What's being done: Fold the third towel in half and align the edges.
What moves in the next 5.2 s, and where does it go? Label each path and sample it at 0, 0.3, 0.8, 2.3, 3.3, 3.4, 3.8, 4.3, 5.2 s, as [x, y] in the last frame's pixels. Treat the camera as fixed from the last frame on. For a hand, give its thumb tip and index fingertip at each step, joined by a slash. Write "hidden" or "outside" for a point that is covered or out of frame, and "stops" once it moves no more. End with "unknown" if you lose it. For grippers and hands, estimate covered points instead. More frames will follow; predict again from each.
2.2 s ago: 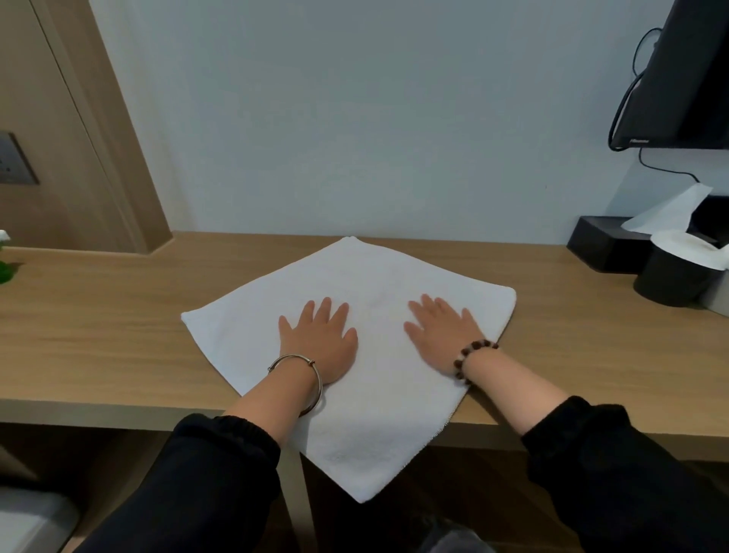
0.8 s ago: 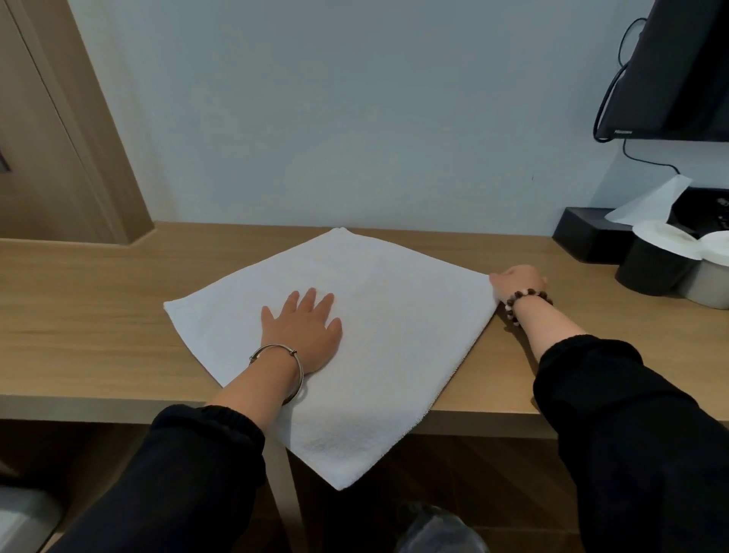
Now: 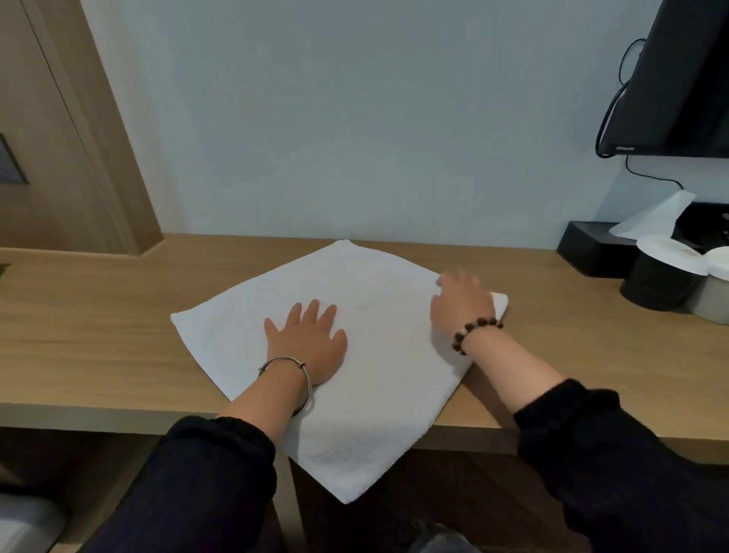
white towel with label: [353, 339] [345, 338] [387, 331] [376, 334] [371, 339] [371, 340] [367, 339] [374, 338] [380, 326]
left hand: [338, 326]/[332, 299] [329, 323]/[320, 301] [340, 326]/[336, 297] [274, 265]/[270, 273] [309, 268]/[294, 255] [307, 268]/[292, 255] [332, 277]/[328, 260] [322, 275]/[311, 260] [249, 330]/[255, 305]
right hand: [441, 291]/[441, 280] [366, 349]/[386, 326] [422, 310]/[403, 296] [360, 287]/[366, 269] [363, 287]/[368, 269] [363, 287]/[369, 269] [363, 276]/[362, 265] [420, 261]/[430, 250] [297, 329]/[290, 306]

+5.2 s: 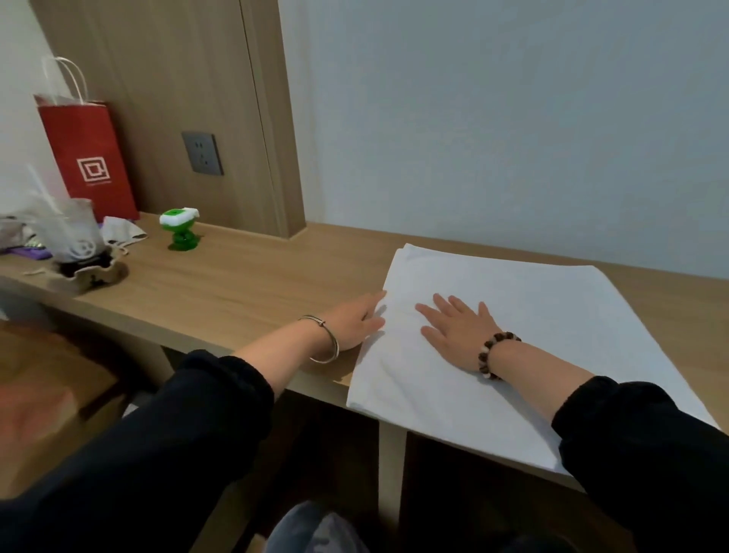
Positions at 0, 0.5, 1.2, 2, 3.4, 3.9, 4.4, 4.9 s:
white towel with label: [513, 340] [516, 334] [507, 345] [505, 346] [510, 318] [512, 321] [510, 320] [469, 312]
left hand: [382, 319]/[387, 296] [408, 333]/[411, 308] [422, 269]/[416, 262] [426, 255]/[405, 255] [388, 329]/[396, 319] [402, 334]/[395, 340] [496, 331]/[484, 311] [431, 311]/[436, 298]
right hand: [423, 326]/[417, 303] [448, 326]/[442, 302] [546, 285]/[552, 271] [629, 261]/[627, 272] [672, 369]/[656, 354] [652, 365]/[643, 373] [556, 347]/[562, 361] [561, 382]/[540, 387]

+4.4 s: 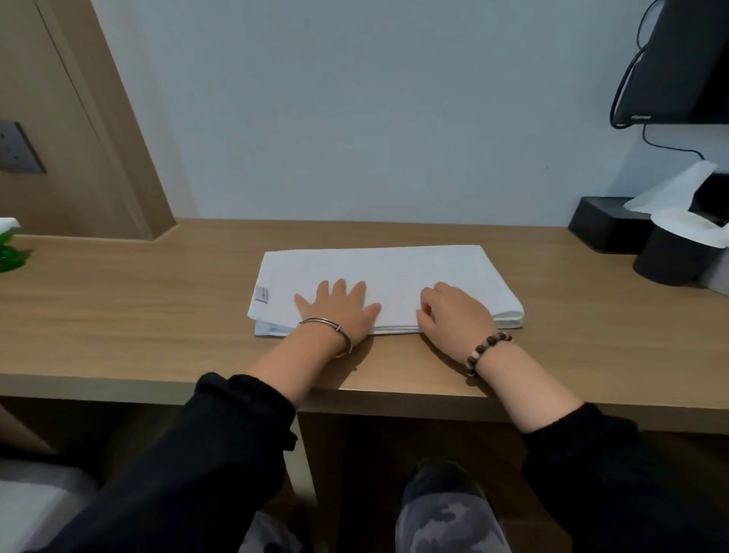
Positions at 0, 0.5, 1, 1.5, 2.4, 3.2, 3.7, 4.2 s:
white towel with label: [382, 286] [345, 286] [322, 289] [323, 289] [394, 293] [437, 298] stops
left hand: [371, 299]/[362, 283] [313, 291]/[319, 278] [418, 325]/[407, 293] [422, 329]/[406, 290] [364, 279]/[355, 293] [298, 293]/[291, 271] [300, 296]/[309, 299] [321, 279]/[306, 299]
right hand: [419, 303]/[426, 314] [421, 332]/[406, 340] [449, 307]/[439, 298] [451, 279]/[446, 296] [391, 290]/[409, 273] [372, 290]/[372, 267] stops

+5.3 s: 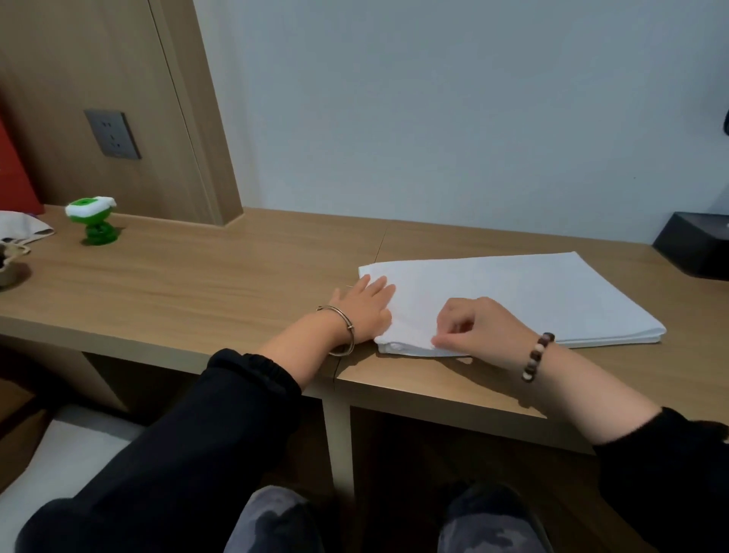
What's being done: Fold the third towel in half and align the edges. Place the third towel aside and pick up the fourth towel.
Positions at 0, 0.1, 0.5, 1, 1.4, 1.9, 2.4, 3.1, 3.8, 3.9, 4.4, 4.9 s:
white towel with label: [501, 302] [499, 301] [489, 304] [418, 307] [414, 308] [418, 308] [418, 309] [418, 309] [419, 309] [419, 310] [408, 325] [348, 257]
left hand: [381, 307]/[390, 286] [382, 303]/[390, 293] [419, 305]/[418, 281] [380, 304]/[376, 280] [390, 317]/[391, 297] [424, 346]/[423, 332] [424, 344]/[423, 333] [421, 335]/[416, 336] [383, 323]/[376, 296] [372, 329]/[363, 301] [374, 285]/[373, 267] [301, 230]/[289, 227]
right hand: [429, 338]/[440, 349] [452, 295]/[451, 309] [503, 293]/[508, 276] [434, 312]/[442, 288] [516, 323]/[513, 307] [571, 331]/[569, 344] [567, 338]/[570, 330] [517, 326]/[504, 308] [471, 320]/[478, 296] [496, 321]/[505, 299] [430, 287]/[427, 262] [371, 225]/[380, 221]

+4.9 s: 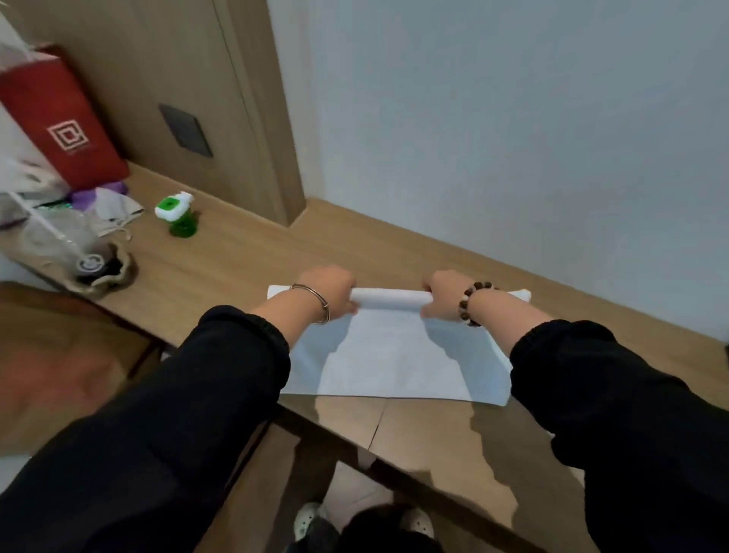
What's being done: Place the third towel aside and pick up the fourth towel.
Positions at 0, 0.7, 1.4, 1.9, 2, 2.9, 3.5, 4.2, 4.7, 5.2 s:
white towel with label: [394, 342] outside outside outside outside outside outside outside outside outside
left hand: [357, 306]/[347, 297] outside outside outside outside outside outside outside outside outside
right hand: [422, 310]/[432, 304] outside outside outside outside outside outside outside outside outside

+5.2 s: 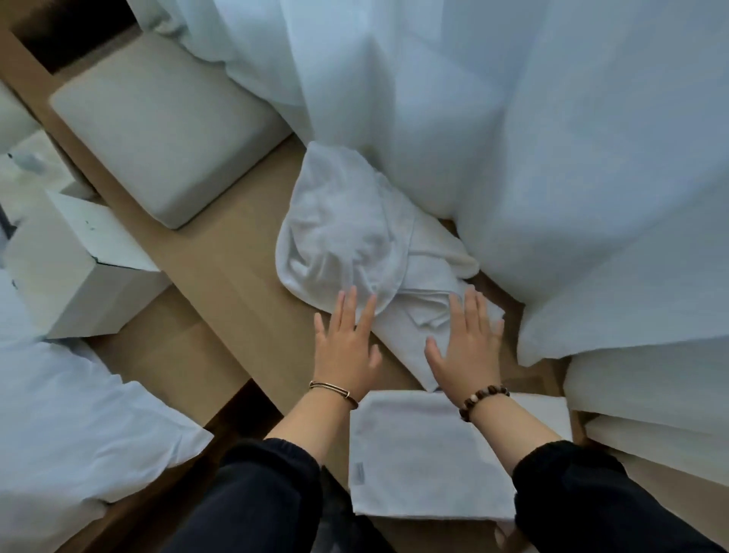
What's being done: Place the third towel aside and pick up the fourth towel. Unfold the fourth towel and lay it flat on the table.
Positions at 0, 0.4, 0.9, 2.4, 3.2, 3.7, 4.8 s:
left hand: [372, 344]/[369, 290] [355, 254]/[327, 208] [347, 240]/[344, 226] unknown
right hand: [428, 335]/[453, 292] [359, 264]/[408, 225] [385, 255]/[398, 238] unknown

